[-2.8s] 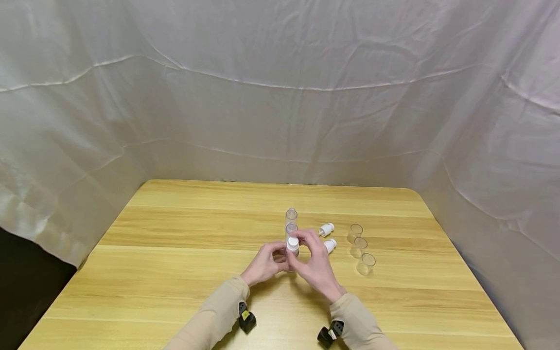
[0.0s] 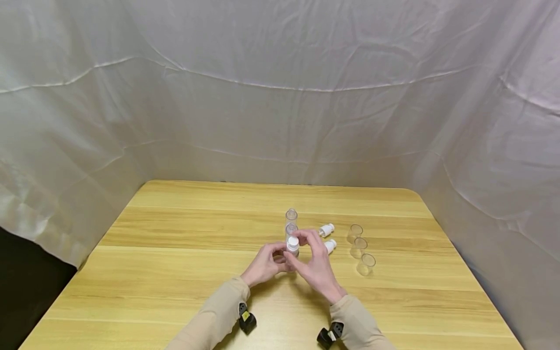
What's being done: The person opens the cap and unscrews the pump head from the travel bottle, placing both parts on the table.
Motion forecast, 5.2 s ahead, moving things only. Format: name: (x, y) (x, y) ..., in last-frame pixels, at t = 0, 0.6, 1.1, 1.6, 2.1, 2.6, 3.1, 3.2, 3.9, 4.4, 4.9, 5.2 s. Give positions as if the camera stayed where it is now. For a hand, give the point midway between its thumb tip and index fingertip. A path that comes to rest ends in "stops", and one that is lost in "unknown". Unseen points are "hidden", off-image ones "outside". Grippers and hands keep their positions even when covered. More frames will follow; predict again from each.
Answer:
white pump head: (292, 245) (292, 245) (292, 244) (293, 244) (294, 244) (296, 242) (301, 240) (301, 240) (312, 250) (326, 259) (331, 261) (330, 261)
right hand: (290, 245) (290, 246) (290, 245) (291, 245) (293, 245) (296, 243) (302, 240) (302, 241) (314, 248) (325, 259) (329, 263) (329, 264)

